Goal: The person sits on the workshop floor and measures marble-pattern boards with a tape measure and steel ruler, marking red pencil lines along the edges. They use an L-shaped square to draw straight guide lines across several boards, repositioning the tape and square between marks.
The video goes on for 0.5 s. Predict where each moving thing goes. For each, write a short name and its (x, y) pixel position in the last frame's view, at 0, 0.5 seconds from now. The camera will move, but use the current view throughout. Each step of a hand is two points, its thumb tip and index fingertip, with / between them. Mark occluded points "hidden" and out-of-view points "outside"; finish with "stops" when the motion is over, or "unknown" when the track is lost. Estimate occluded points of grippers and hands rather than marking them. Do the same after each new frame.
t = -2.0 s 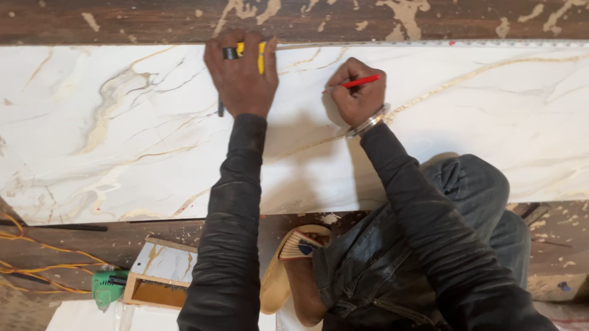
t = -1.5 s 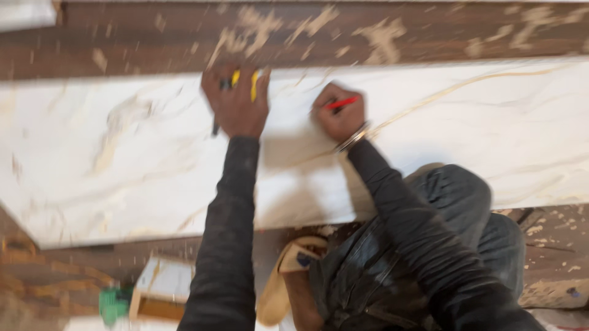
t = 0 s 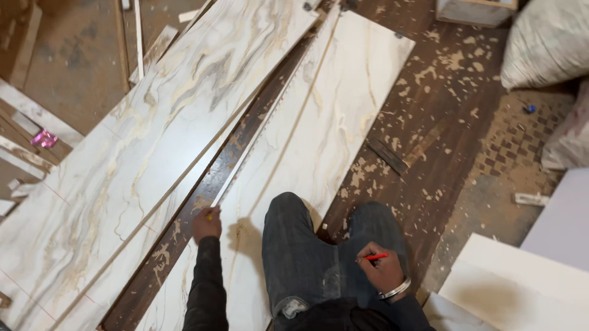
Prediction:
yellow tape measure: (211, 215) (287, 237)
red pencil: (375, 257) (406, 264)
left hand: (221, 202)/(216, 206) (291, 225)/(298, 224)
right hand: (362, 258)/(362, 259) (389, 260)/(388, 261)

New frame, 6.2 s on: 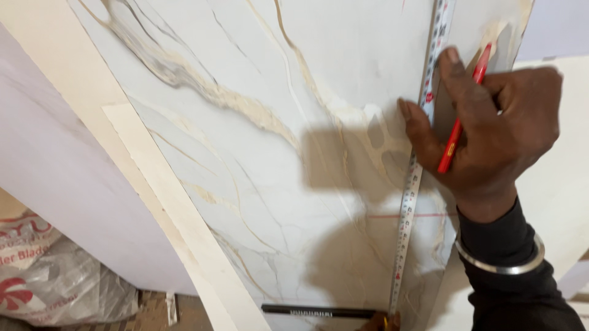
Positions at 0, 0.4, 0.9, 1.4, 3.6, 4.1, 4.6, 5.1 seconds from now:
yellow tape measure: (411, 184) (415, 211) (420, 239) (420, 229) (433, 87) (436, 87) (427, 172) (414, 214)
red pencil: (464, 109) (472, 120) (475, 142) (475, 141) (459, 130) (460, 132) (464, 142) (461, 151)
right hand: (413, 107)/(448, 63) (433, 114)/(457, 75) (446, 106)/(456, 76) (458, 106)/(458, 81) (431, 97)/(444, 90) (433, 98)/(445, 92) (433, 105)/(446, 94) (426, 116)/(442, 110)

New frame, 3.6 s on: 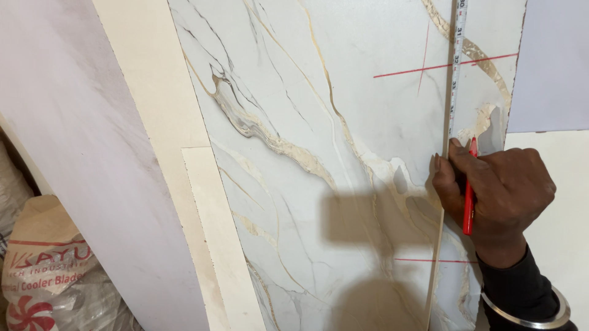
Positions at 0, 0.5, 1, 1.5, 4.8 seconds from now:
yellow tape measure: (446, 152) (449, 152) (449, 228) (439, 268) (388, 198)
red pencil: (470, 186) (472, 188) (475, 195) (473, 202) (426, 154)
right hand: (445, 159)/(455, 155) (447, 160)/(457, 156) (447, 165)/(457, 157) (443, 173)/(455, 169) (390, 134)/(393, 127)

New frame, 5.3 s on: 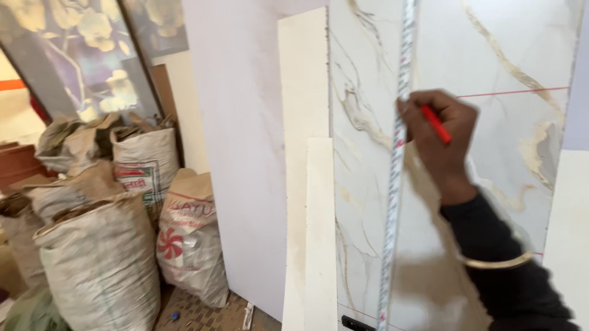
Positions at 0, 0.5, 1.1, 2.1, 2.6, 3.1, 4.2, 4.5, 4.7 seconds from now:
yellow tape measure: (397, 170) outside outside outside outside outside outside outside outside
red pencil: (435, 123) outside outside outside outside outside outside outside outside
right hand: (402, 105)/(403, 107) outside outside outside outside outside outside outside outside

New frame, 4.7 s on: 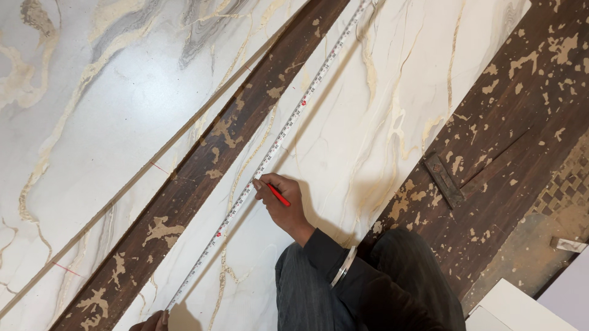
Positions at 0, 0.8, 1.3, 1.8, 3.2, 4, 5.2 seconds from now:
yellow tape measure: (260, 172) (258, 170) (258, 172) (138, 326) outside outside outside
red pencil: (277, 194) (275, 194) (274, 192) (308, 194) (333, 136) (267, 175) (261, 177)
left hand: (170, 306)/(169, 297) (171, 299)/(166, 293) (169, 294)/(166, 288) (146, 311)/(142, 309) (133, 329)/(131, 327) outside/(120, 330) outside
right hand: (257, 183)/(255, 189) (254, 182)/(252, 187) (255, 184)/(252, 188) (286, 182)/(277, 177) (312, 126)/(308, 140) (243, 174)/(243, 175) (242, 181)/(245, 176)

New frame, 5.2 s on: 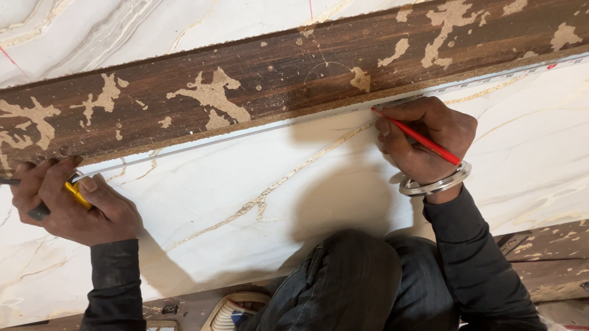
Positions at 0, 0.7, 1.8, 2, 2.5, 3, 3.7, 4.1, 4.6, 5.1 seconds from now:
yellow tape measure: (72, 192) (70, 195) outside outside outside outside outside outside outside (81, 242)
red pencil: (419, 137) (429, 144) (394, 160) (250, 174) (226, 182) (230, 179) (237, 177) (241, 177) (328, 212) outside
left hand: (83, 177)/(74, 162) (85, 181)/(72, 165) (11, 185)/outside (1, 191)/outside outside outside outside (1, 197)/outside (16, 187)/outside (139, 250)/(93, 205)
right hand: (384, 114)/(394, 111) (404, 115)/(406, 118) (353, 132)/(350, 140) (226, 166)/(226, 161) (201, 163)/(202, 161) (206, 161)/(207, 158) (209, 159)/(215, 159) (211, 157)/(221, 158) (284, 192)/(292, 198) outside

